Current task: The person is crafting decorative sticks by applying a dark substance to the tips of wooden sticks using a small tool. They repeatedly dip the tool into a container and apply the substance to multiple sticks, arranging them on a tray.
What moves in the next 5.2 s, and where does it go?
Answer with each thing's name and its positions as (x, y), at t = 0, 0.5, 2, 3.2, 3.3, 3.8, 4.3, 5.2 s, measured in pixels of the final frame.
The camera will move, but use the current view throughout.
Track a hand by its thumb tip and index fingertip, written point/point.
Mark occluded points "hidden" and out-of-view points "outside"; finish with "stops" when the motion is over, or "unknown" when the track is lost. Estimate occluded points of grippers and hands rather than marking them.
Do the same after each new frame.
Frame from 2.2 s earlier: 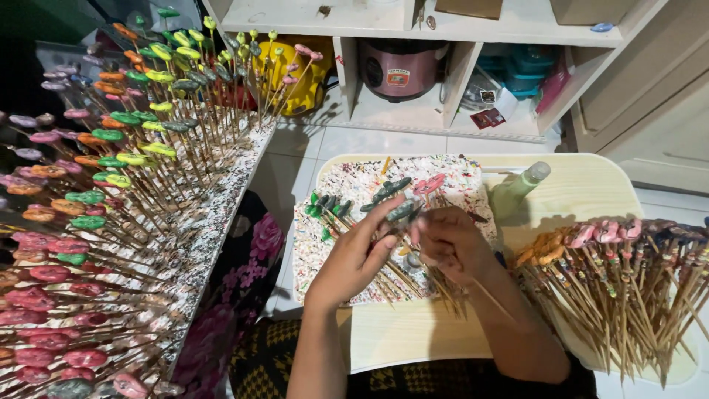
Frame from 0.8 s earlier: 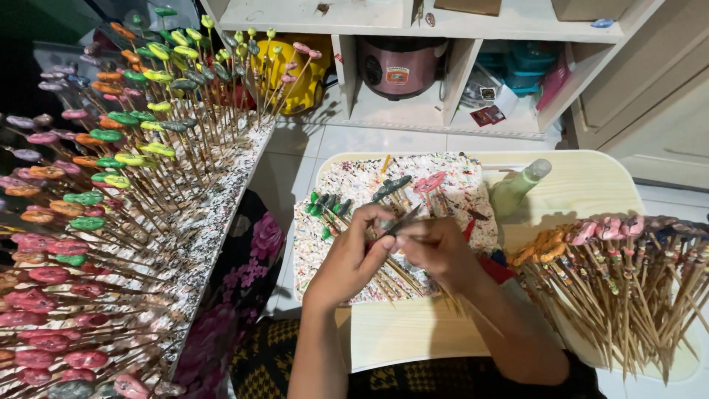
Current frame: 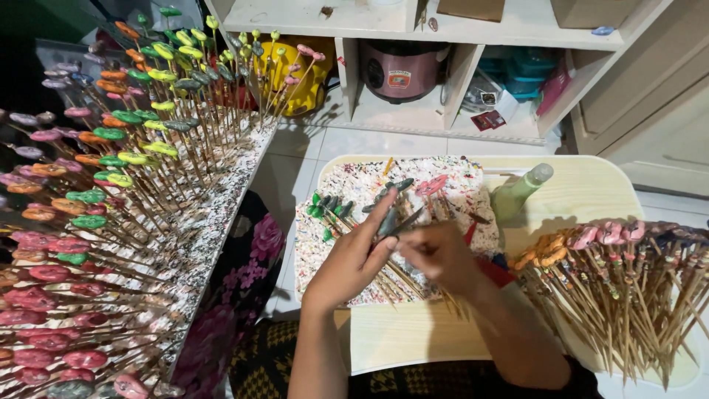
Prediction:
small red-handled knife: (395, 231) (391, 229) (390, 230) (377, 223) (377, 223) (382, 223) (376, 224) (362, 221)
wooden stick with dark green tip: (438, 274) (434, 274) (429, 274) (424, 273) (424, 274) (428, 274) (427, 272) (414, 263)
left hand: (395, 238)/(393, 187) (391, 240)/(387, 186) (389, 242)/(387, 190) (397, 225)/(386, 201) (394, 222)/(383, 205) (390, 224)/(383, 208) (398, 221)/(391, 232) (370, 215)/(371, 218)
right hand: (399, 253)/(393, 245) (398, 246)/(389, 242) (396, 247)/(394, 256) (399, 228)/(395, 250) stops

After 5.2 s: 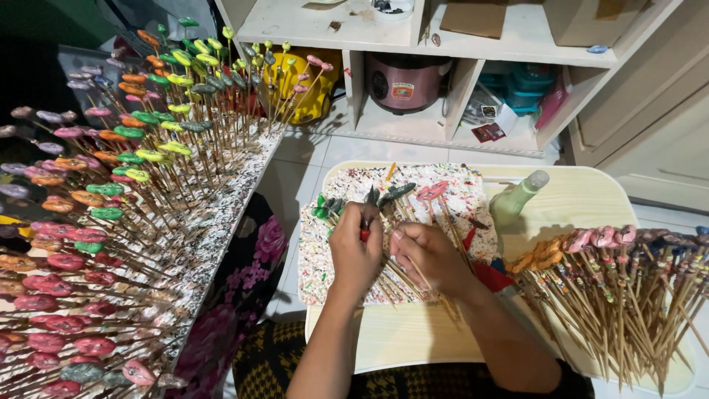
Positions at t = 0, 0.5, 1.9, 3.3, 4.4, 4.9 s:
wooden stick with dark green tip: (414, 264) (417, 262) (425, 252) (440, 252) stops
left hand: (374, 217)/(375, 219) (383, 228)/(377, 227) (381, 216)/(371, 212) (384, 227)/(377, 199) (384, 227)/(378, 200) (382, 234)/(381, 198)
right hand: (401, 232)/(397, 253) (405, 230)/(403, 245) (414, 222)/(400, 227) (419, 227)/(416, 236) (418, 229)/(409, 234) (421, 231)/(411, 233)

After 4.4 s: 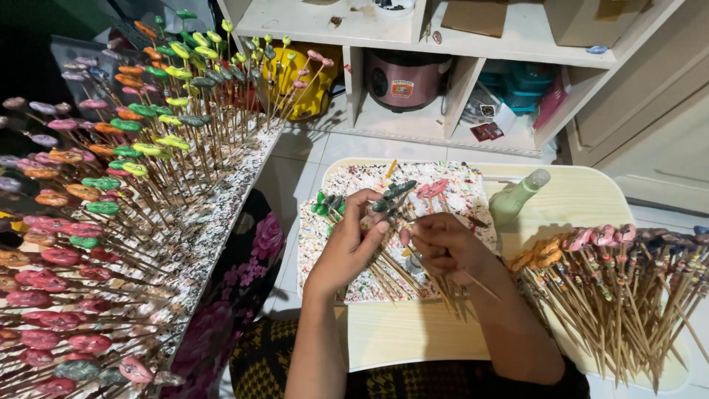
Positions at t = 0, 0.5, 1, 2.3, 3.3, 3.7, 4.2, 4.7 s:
small red-handled knife: (381, 218) (383, 220) (385, 220) (380, 216) (366, 216) (371, 215) (377, 215) (379, 218)
left hand: (387, 225)/(381, 198) (385, 232)/(385, 196) (384, 230)/(382, 198) (385, 224)/(376, 204) (378, 209)/(378, 186) (384, 217)/(381, 190) (385, 217)/(379, 193) (389, 224)/(384, 197)
right hand: (420, 227)/(410, 232) (423, 229)/(413, 231) (418, 236)/(408, 228) (408, 239)/(404, 224) (420, 225)/(410, 219) (421, 222)/(407, 217) (420, 226)/(408, 218) (421, 229)/(410, 221)

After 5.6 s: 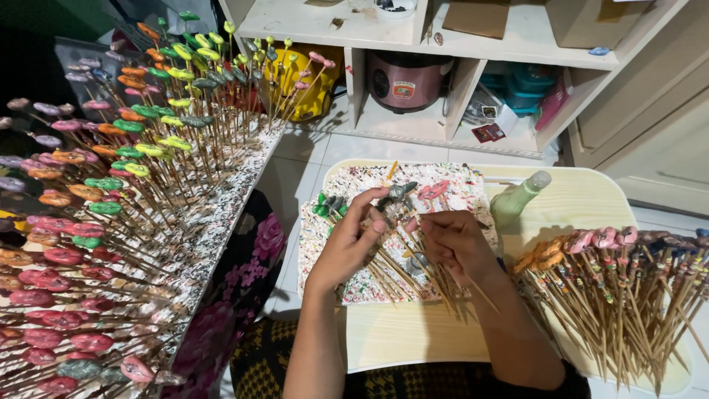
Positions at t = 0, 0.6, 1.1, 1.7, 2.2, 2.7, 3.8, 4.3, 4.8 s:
small red-handled knife: (379, 218) (361, 218) (371, 216) (378, 218) (395, 233) (377, 221) (351, 220) (347, 219) (336, 219)
wooden stick with dark green tip: (442, 253) (427, 264) (430, 255) (424, 255) (426, 258) (425, 246) (415, 255) (414, 256) (411, 259)
left hand: (383, 219)/(386, 189) (378, 219)/(369, 204) (396, 214)/(388, 213) (389, 219)/(383, 225) (404, 239)/(397, 244) (395, 211)/(388, 206) (368, 207)/(358, 200) (361, 205)/(352, 199) (352, 202)/(343, 198)
right hand: (427, 226)/(414, 216) (402, 243)/(395, 235) (399, 232)/(396, 219) (401, 227)/(403, 218) (413, 233)/(417, 226) (415, 218)/(412, 208) (396, 228)/(399, 224) stops

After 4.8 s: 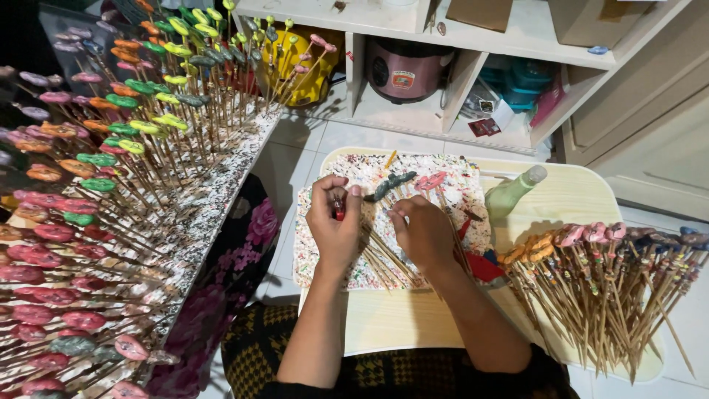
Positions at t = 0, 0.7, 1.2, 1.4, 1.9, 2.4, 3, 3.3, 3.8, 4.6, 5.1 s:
small red-handled knife: (338, 204) (313, 195) (327, 180) (325, 181) (309, 182) (307, 178) (315, 179) (317, 179) (328, 190) (378, 193) (385, 200)
wooden stick with dark green tip: (379, 243) (379, 243) (379, 243) (379, 243) (379, 243) (378, 242) (381, 240) (386, 239) (394, 237) (427, 236) (435, 234)
left hand: (355, 187)/(345, 182) (325, 179)/(316, 178) (339, 185)/(326, 180) (337, 185)/(324, 181) (322, 183)/(312, 179) (319, 181)/(310, 177) (329, 183)/(320, 178) (331, 182)/(321, 177) (344, 181)/(334, 174) (374, 196)/(378, 173) (384, 207)/(387, 180)
right hand: (393, 217)/(395, 215) (372, 231)/(375, 223) (363, 221)/(367, 212) (366, 227)/(370, 214) (349, 209)/(350, 201) (348, 210)/(355, 204) (352, 217)/(354, 213) (352, 215)/(354, 214) (371, 198)/(364, 200) (401, 195)/(392, 194) (407, 200)/(396, 198)

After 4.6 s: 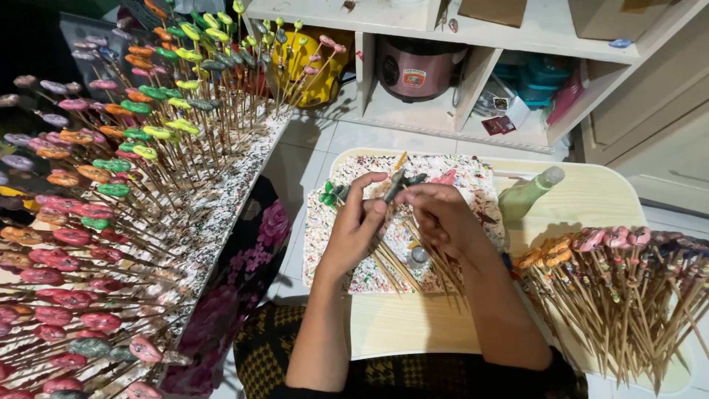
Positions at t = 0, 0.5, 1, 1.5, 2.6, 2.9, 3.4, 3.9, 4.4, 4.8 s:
small red-handled knife: (388, 196) (395, 203) (396, 203) (396, 205) (395, 208) (398, 202) (409, 188) (400, 199) (407, 189) (413, 184)
wooden stick with dark green tip: (440, 238) (449, 236) (451, 236) (452, 237) (452, 241) (451, 241) (455, 236) stops
left hand: (383, 199)/(387, 176) (394, 210)/(396, 182) (393, 213)/(398, 188) (395, 215)/(403, 187) (391, 223)/(397, 188) (405, 205)/(397, 187) (404, 186)/(403, 175) (394, 193)/(393, 180) (401, 187)/(401, 175) (407, 183)/(407, 173)
right hand: (412, 197)/(403, 196) (418, 202)/(407, 200) (420, 205)/(409, 208) (423, 205)/(413, 208) (424, 215)/(412, 210) (417, 213)/(407, 203) (423, 200)/(405, 194) (421, 204)/(403, 198) (427, 195)/(408, 189) (429, 198)/(410, 189)

